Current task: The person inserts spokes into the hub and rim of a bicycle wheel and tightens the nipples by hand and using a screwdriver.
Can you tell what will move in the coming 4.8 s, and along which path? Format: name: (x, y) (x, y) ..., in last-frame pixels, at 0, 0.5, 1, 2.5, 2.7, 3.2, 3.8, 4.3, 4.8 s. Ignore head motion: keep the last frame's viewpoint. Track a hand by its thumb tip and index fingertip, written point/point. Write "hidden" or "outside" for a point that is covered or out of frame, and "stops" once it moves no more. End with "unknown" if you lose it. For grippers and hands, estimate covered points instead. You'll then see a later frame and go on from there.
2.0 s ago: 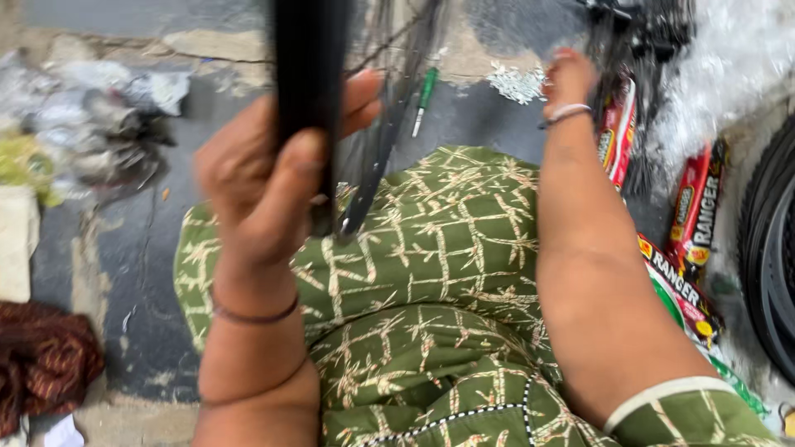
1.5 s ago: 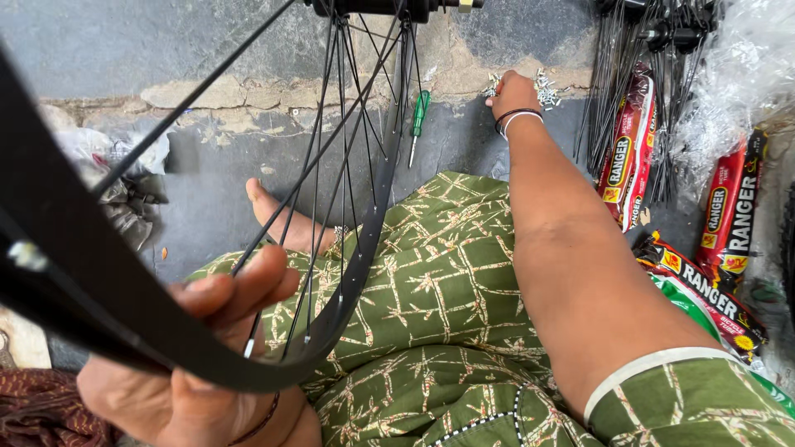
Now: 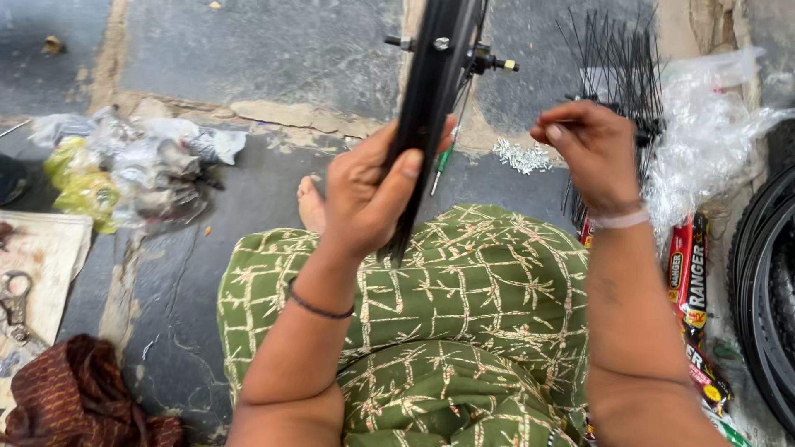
black spoked bicycle wheel: (437, 87) (437, 88) (444, 103) (460, 82) (468, 69) (421, 142) (423, 148) (433, 146) (443, 97)
left hand: (417, 153)/(424, 104) (430, 151)/(439, 111) (437, 154)/(443, 115) (421, 185)/(412, 166) (411, 184)/(403, 149) (387, 165)/(379, 155) (385, 160)/(379, 151) (395, 162)/(389, 147) (390, 164)/(384, 143)
right hand: (550, 128)/(549, 118) (488, 151)/(448, 143) (442, 126)/(388, 93) (391, 195)/(395, 164) (390, 182)/(383, 139) (359, 33)/(397, 34) (363, 14)/(396, 32) (379, 11)/(401, 18) (406, 155)/(395, 140)

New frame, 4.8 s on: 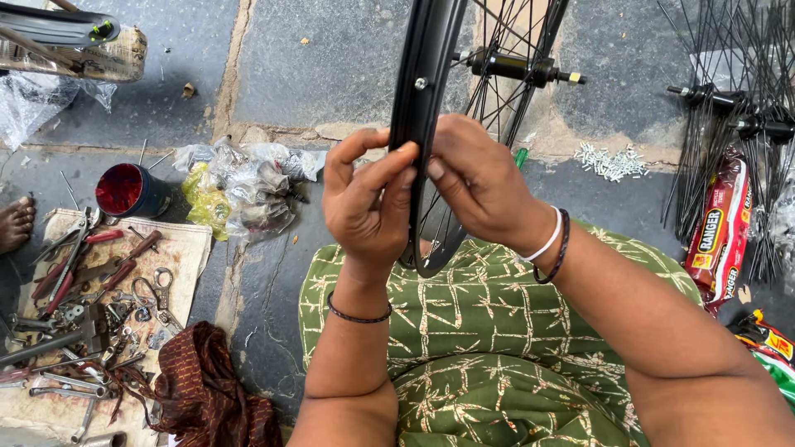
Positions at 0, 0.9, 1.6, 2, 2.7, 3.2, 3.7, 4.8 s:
black spoked bicycle wheel: (466, 99) (471, 98) (479, 98) (483, 98) (495, 101) (481, 100) (484, 96) (475, 94)
left hand: (414, 170)/(406, 150) (406, 179)/(406, 163) (417, 186)/(416, 171) (428, 193)/(413, 184) (430, 191)/(425, 180) (423, 191)/(423, 176) (426, 198)/(424, 190) (413, 220)/(411, 190)
right hand: (429, 161)/(417, 146) (422, 176)/(418, 162) (428, 182)/(417, 164) (425, 177)/(435, 167) (430, 173)/(450, 175) (434, 188)/(431, 174) (438, 191)/(446, 169) (451, 128)/(446, 122)

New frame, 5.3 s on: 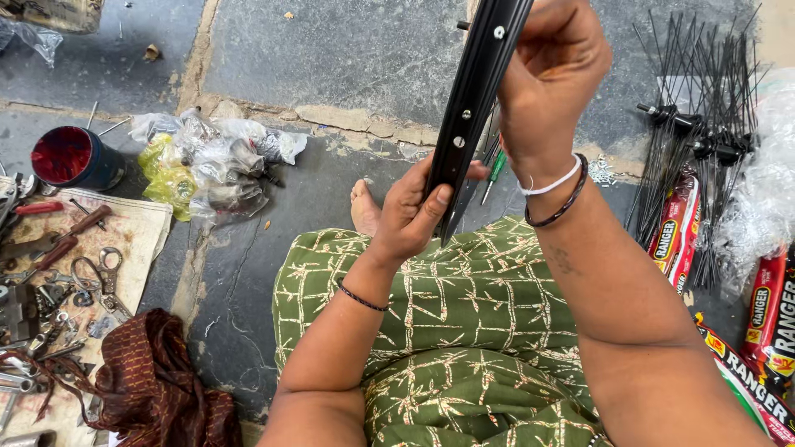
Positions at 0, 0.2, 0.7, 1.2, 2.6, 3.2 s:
black spoked bicycle wheel: (478, 99) (467, 97) (439, 109) (434, 100) (516, 56) (508, 65)
small silver spoke nipple: (467, 114) (451, 100) hidden hidden (535, 57) (540, 53)
left hand: (448, 188)/(461, 148) (443, 178)/(455, 149) (339, 175)/(336, 134) (358, 210)/(341, 164) (504, 168)/(505, 122) (506, 169)/(516, 150)
right hand: (492, 29)/(519, 38) (517, 27)/(539, 21) (574, 155)/(574, 153) (556, 163)/(563, 160) (503, 147)/(452, 110) (483, 171)/(443, 134)

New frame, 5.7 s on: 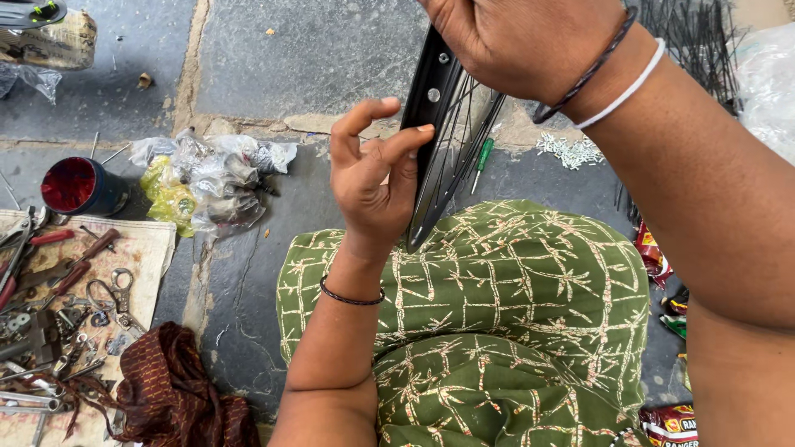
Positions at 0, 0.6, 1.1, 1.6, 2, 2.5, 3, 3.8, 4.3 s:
black spoked bicycle wheel: (447, 118) (445, 122) (450, 126) (449, 122) (451, 124) (460, 91) (480, 78) (461, 73) (448, 72)
small silver spoke nipple: (443, 57) (441, 68) (444, 76) (447, 76) (449, 76) (448, 81) (462, 82) (437, 79) (426, 71)
left hand: (413, 144)/(420, 131) (410, 148)/(410, 129) (419, 156)/(411, 139) (420, 154)/(412, 139) (420, 158)/(417, 137) (423, 160)/(416, 135) (431, 164)/(424, 152) (413, 159)/(413, 147) (411, 161)/(392, 147)

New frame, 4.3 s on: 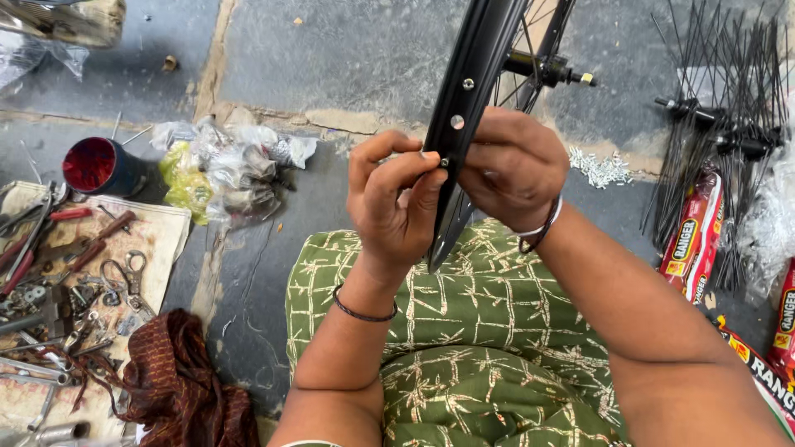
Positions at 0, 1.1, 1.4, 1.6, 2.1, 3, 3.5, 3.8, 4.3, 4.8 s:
black spoked bicycle wheel: (491, 87) (499, 88) (498, 84) (504, 87) (504, 78) (474, 104) (494, 105) (501, 99) (495, 94) (492, 97)
small silver spoke nipple: (468, 84) (458, 96) (459, 99) (465, 93) (455, 12) hidden hidden hidden hidden hidden
small silver spoke nipple: (445, 161) hidden hidden (440, 165) (429, 96) hidden hidden hidden hidden hidden
left hand: (444, 174)/(426, 158) (432, 174)/(433, 164) (428, 174)/(432, 159) (423, 167)/(421, 148) (427, 195)/(385, 153) (391, 104)/(354, 53) (410, 84)/(389, 29) (408, 89)/(393, 28) (443, 121)/(451, 101) (454, 133)/(439, 125)
right hand: (450, 157)/(463, 156) (445, 175)/(449, 146) (447, 158)/(449, 158) (443, 159)/(463, 159) (443, 107)/(440, 77) (457, 185)/(473, 156) (479, 156)/(487, 150) (499, 144)/(501, 145) (495, 174)/(475, 125) (480, 140)/(483, 121)

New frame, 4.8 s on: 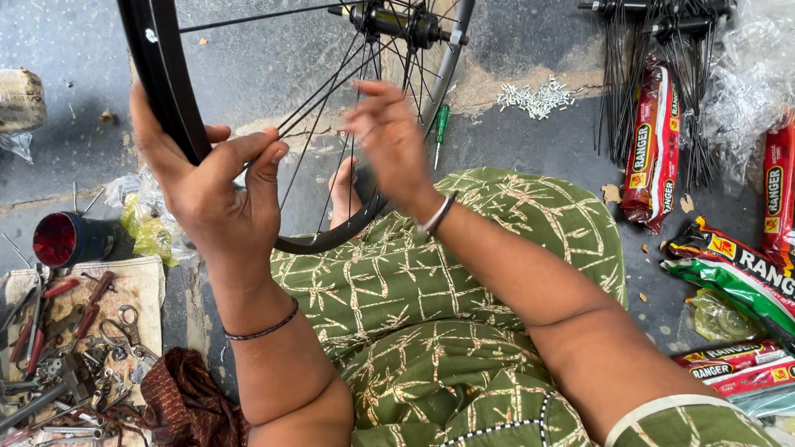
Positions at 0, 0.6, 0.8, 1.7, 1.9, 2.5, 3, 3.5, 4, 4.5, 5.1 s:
black spoked bicycle wheel: (317, 87) (321, 87) (318, 91) (311, 90) (313, 92) (318, 109) stops
left hand: (290, 141)/(273, 138) (287, 130)/(271, 141) (276, 122)/(263, 130) (270, 111)/(255, 119) (270, 109)/(252, 116) (265, 111)/(259, 113) (262, 121)/(256, 118) (275, 112)/(260, 115) (278, 118)/(261, 114) (273, 118)/(257, 112) (268, 113)/(255, 116)
right hand: (356, 124)/(356, 101) (402, 91)/(412, 96) (409, 106)/(415, 100) (398, 109)/(403, 92) (391, 121)/(393, 110) (390, 123)/(402, 100) (409, 103)/(408, 94) (394, 113)/(407, 115) (385, 118)/(404, 123) (389, 126)/(404, 128) (389, 121)/(400, 92)

